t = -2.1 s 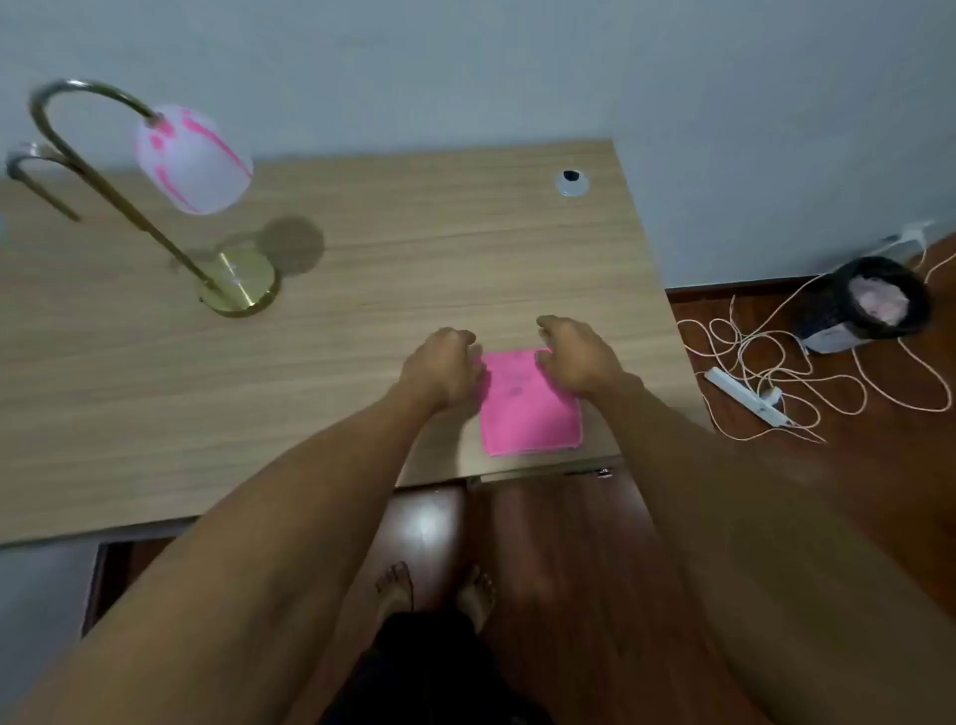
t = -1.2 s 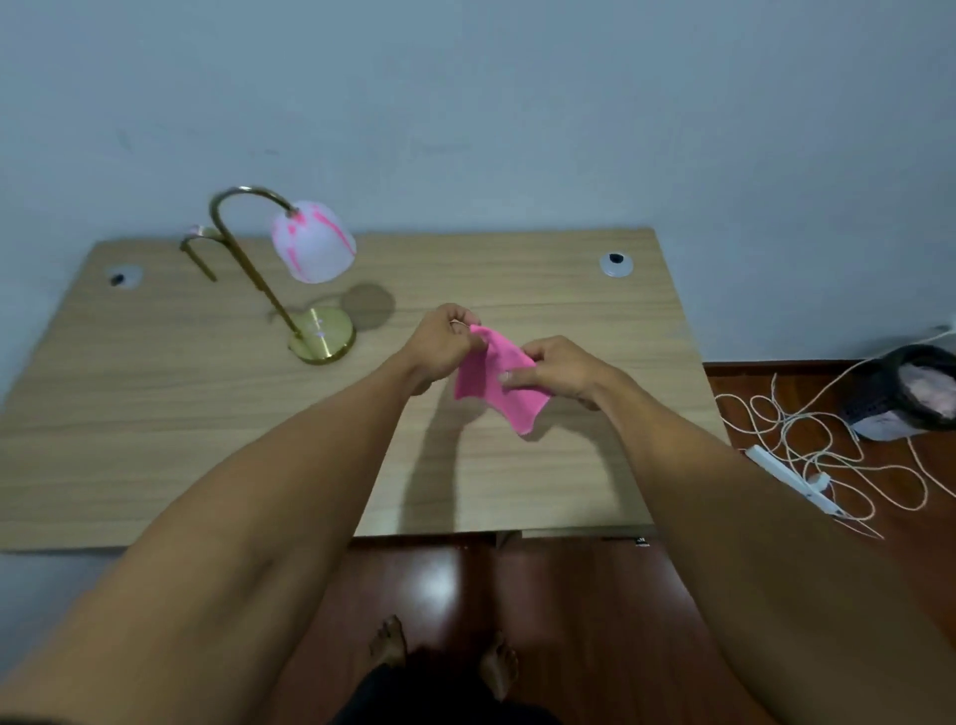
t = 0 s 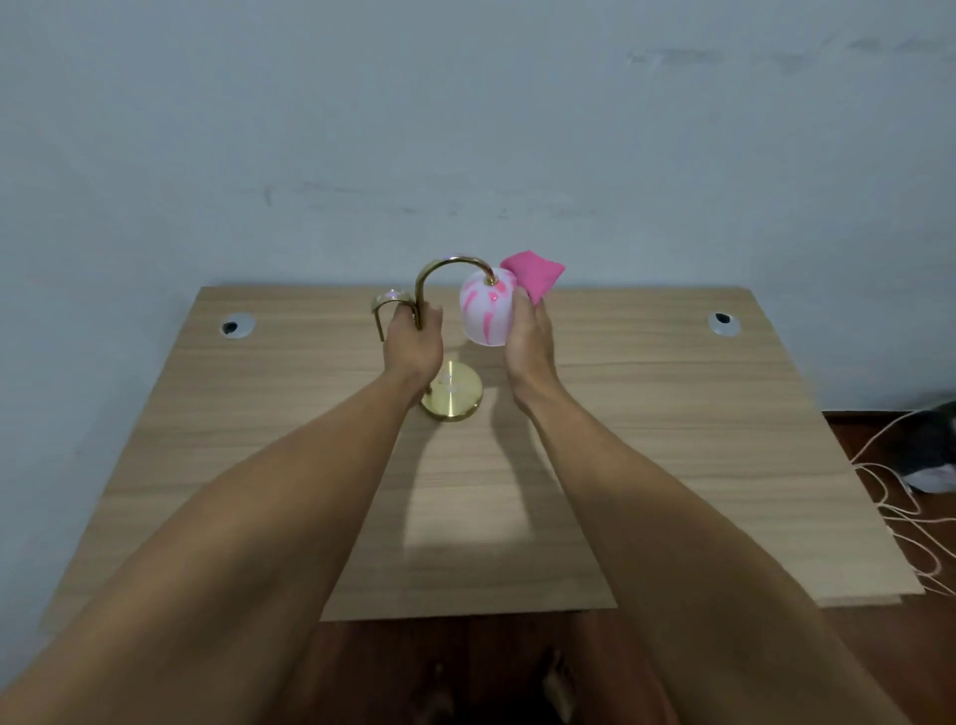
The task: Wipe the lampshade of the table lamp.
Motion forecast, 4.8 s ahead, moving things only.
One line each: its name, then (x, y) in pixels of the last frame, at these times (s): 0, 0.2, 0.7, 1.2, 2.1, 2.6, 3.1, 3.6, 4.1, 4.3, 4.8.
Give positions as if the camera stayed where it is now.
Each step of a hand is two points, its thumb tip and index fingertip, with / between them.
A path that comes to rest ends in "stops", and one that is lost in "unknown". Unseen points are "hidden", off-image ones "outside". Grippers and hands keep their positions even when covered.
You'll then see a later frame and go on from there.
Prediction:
pink cloth: (532, 277) (522, 278) (521, 270) (524, 271) (514, 288) (498, 293) (500, 307) (498, 308) (499, 306) (491, 314) (494, 316)
right hand: (515, 288)/(506, 278) (503, 291)/(515, 273) (523, 284)/(502, 289) (528, 285)/(506, 285) (523, 318)/(518, 301) (506, 321)/(495, 277) (514, 307)/(494, 274) (505, 321)/(480, 287) (515, 303)/(493, 283) (504, 304)/(480, 288) (509, 299)/(494, 291)

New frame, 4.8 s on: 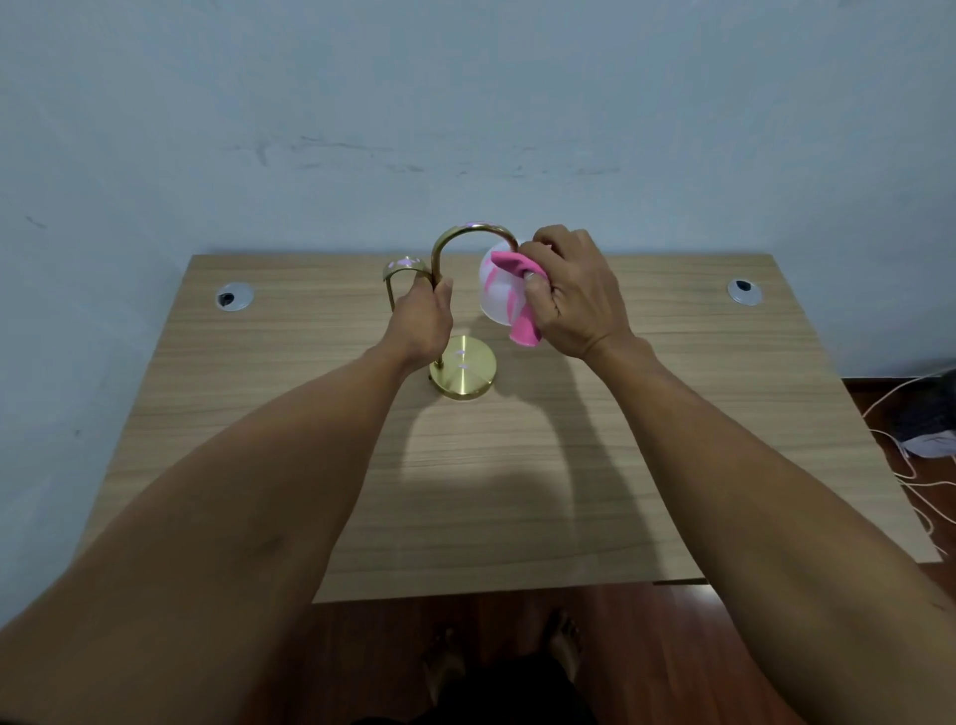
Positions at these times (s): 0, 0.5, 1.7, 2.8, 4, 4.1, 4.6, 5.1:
pink cloth: (523, 287) (518, 262) (584, 325) (518, 227) (581, 269) (553, 256) (528, 266) (505, 281)
right hand: (538, 268)/(520, 259) (512, 300)/(493, 269) (623, 289)/(605, 294) (543, 210)/(532, 229) (607, 252)/(582, 258) (575, 254)/(548, 266) (546, 251)/(524, 242) (516, 265)/(502, 238)

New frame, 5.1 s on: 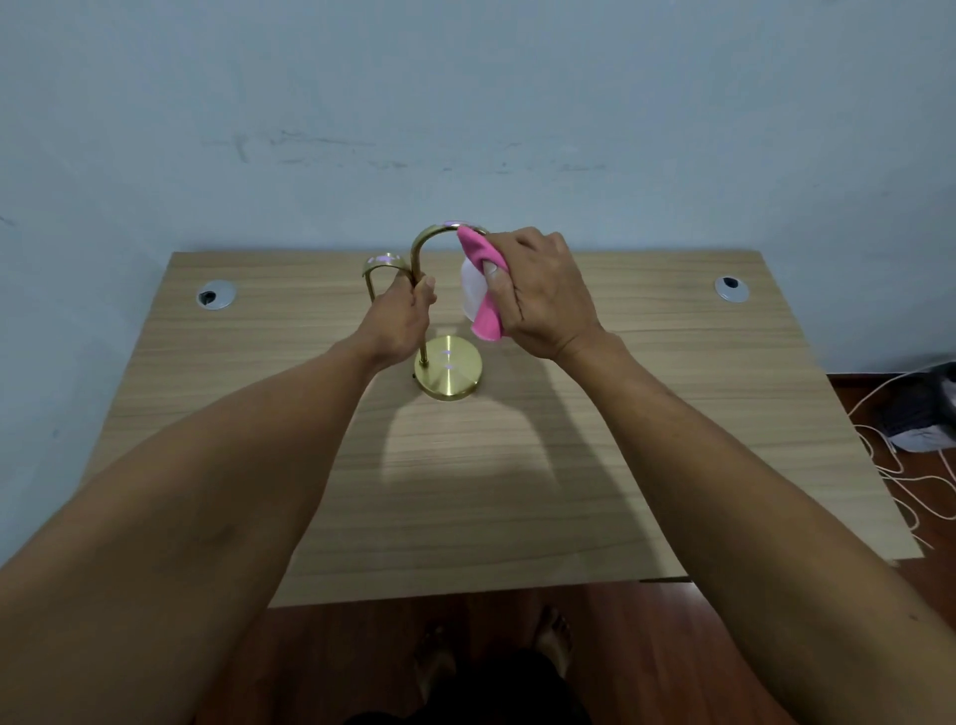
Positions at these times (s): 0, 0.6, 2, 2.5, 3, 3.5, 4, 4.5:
pink cloth: (484, 278) (520, 253) (508, 274) (508, 275) (503, 266) (480, 289) (521, 381) (478, 222)
right hand: (494, 262)/(481, 235) (542, 243)/(525, 258) (523, 269)/(508, 252) (528, 259)/(511, 244) (528, 241)/(512, 240) (463, 323)/(462, 295) (561, 337)/(538, 351) (494, 213)/(508, 233)

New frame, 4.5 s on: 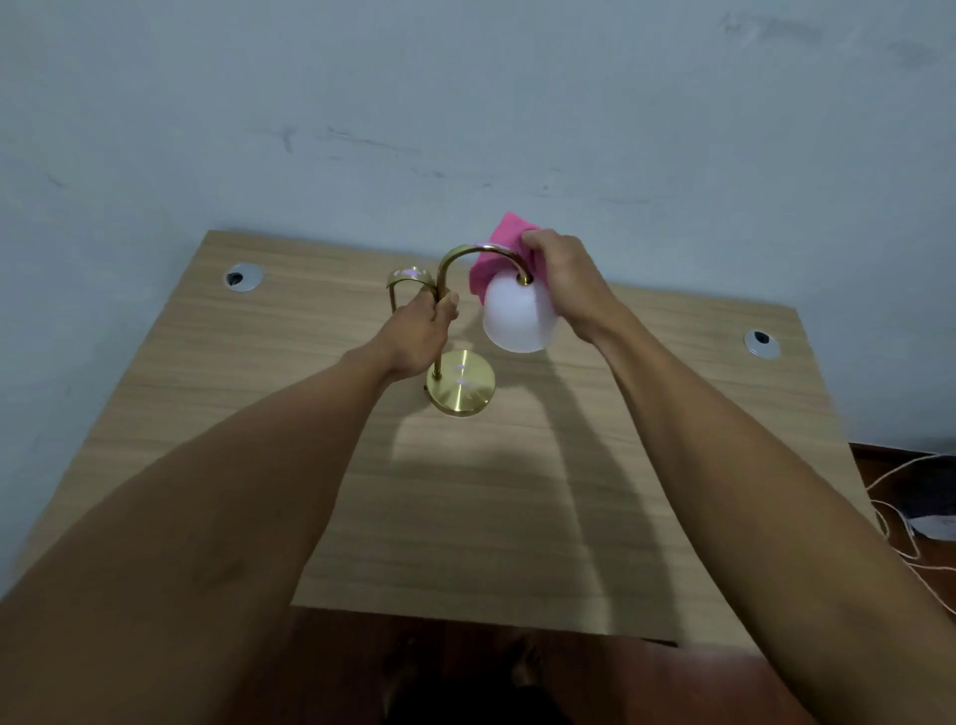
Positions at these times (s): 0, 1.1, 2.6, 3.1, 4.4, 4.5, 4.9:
pink cloth: (508, 250) (548, 294) (531, 293) (571, 300) (569, 379) (564, 354) (558, 384)
right hand: (526, 242)/(537, 265) (544, 325)/(536, 304) (544, 323)/(521, 292) (563, 310)/(530, 298) (522, 382)/(501, 359) (517, 356)/(498, 332) (525, 387)/(500, 366)

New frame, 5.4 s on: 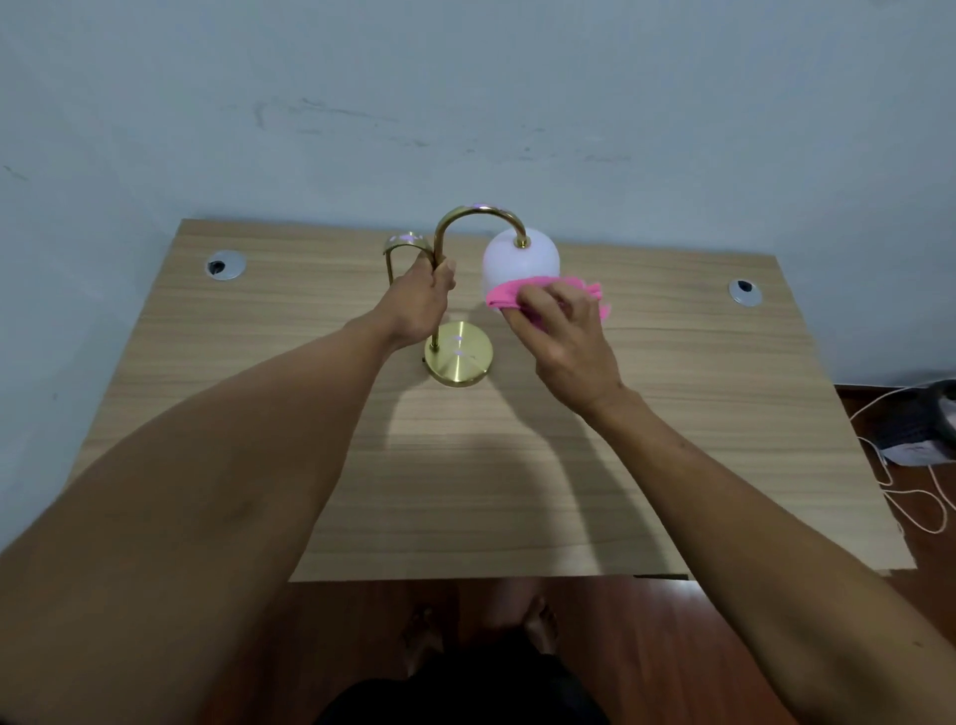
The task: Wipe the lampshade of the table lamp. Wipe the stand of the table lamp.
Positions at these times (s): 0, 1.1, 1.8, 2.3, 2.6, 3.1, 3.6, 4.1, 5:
pink cloth: (544, 293) (539, 389) (534, 347) (565, 259) (549, 282) (602, 260) (558, 318) (523, 267) (418, 220)
left hand: (451, 262)/(449, 274) (450, 260)/(447, 275) (451, 261)/(448, 275) (450, 261)/(449, 276) (452, 262)/(449, 274) (450, 261)/(449, 278) (450, 260)/(447, 276) (447, 267)/(442, 287) (441, 286)/(442, 293)
right hand: (545, 312)/(512, 294) (546, 343)/(546, 344) (546, 279)/(542, 284) (555, 276)/(543, 224) (531, 306)/(505, 281) (612, 298)/(596, 250) (515, 344)/(497, 328) (572, 239)/(568, 185) (465, 242)/(422, 220)

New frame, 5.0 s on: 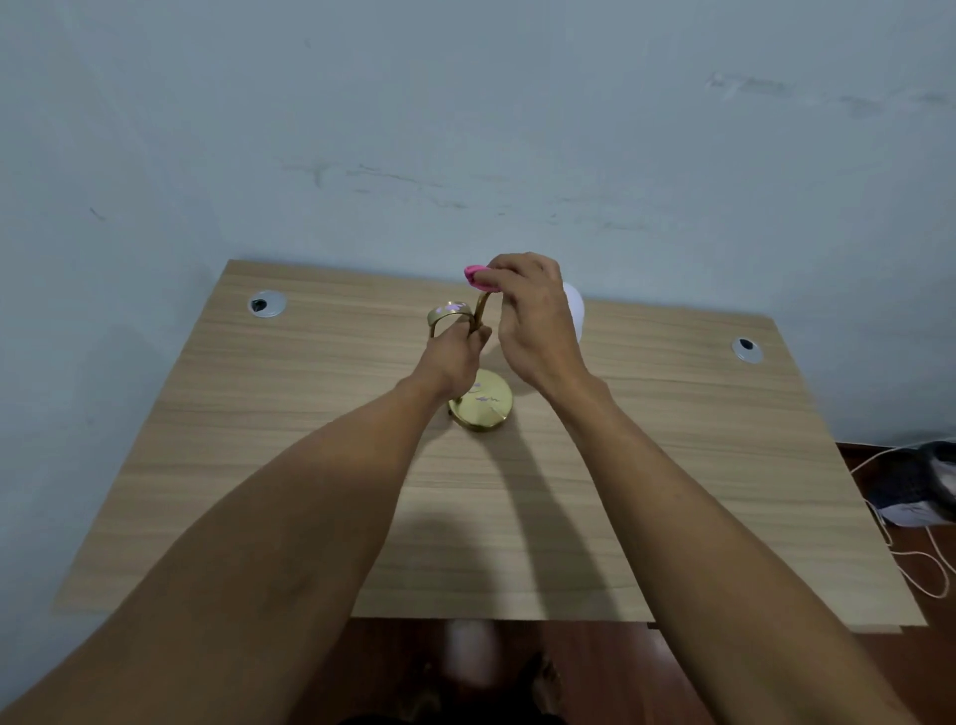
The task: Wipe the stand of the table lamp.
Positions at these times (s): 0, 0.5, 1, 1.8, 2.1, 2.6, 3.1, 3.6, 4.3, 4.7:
pink cloth: (476, 277) (544, 315) (473, 325) (464, 307) (507, 328) (486, 322) (470, 313) (521, 315) (458, 296) (487, 356)
left hand: (482, 333)/(481, 339) (483, 329)/(477, 338) (469, 348)/(474, 338) (473, 358)/(473, 348) (470, 351)/(472, 340) (469, 349)/(477, 339) (471, 356)/(472, 346) (446, 339)/(432, 325) (444, 343)/(444, 349) (442, 345)/(444, 346)
right hand: (517, 297)/(479, 276) (562, 277)/(533, 246) (500, 342)/(469, 319) (492, 342)/(465, 314) (534, 339)/(519, 299) (497, 338)/(481, 322) (491, 337)/(473, 308) (564, 281)/(538, 248) (487, 313)/(472, 317) (523, 357)/(510, 311)

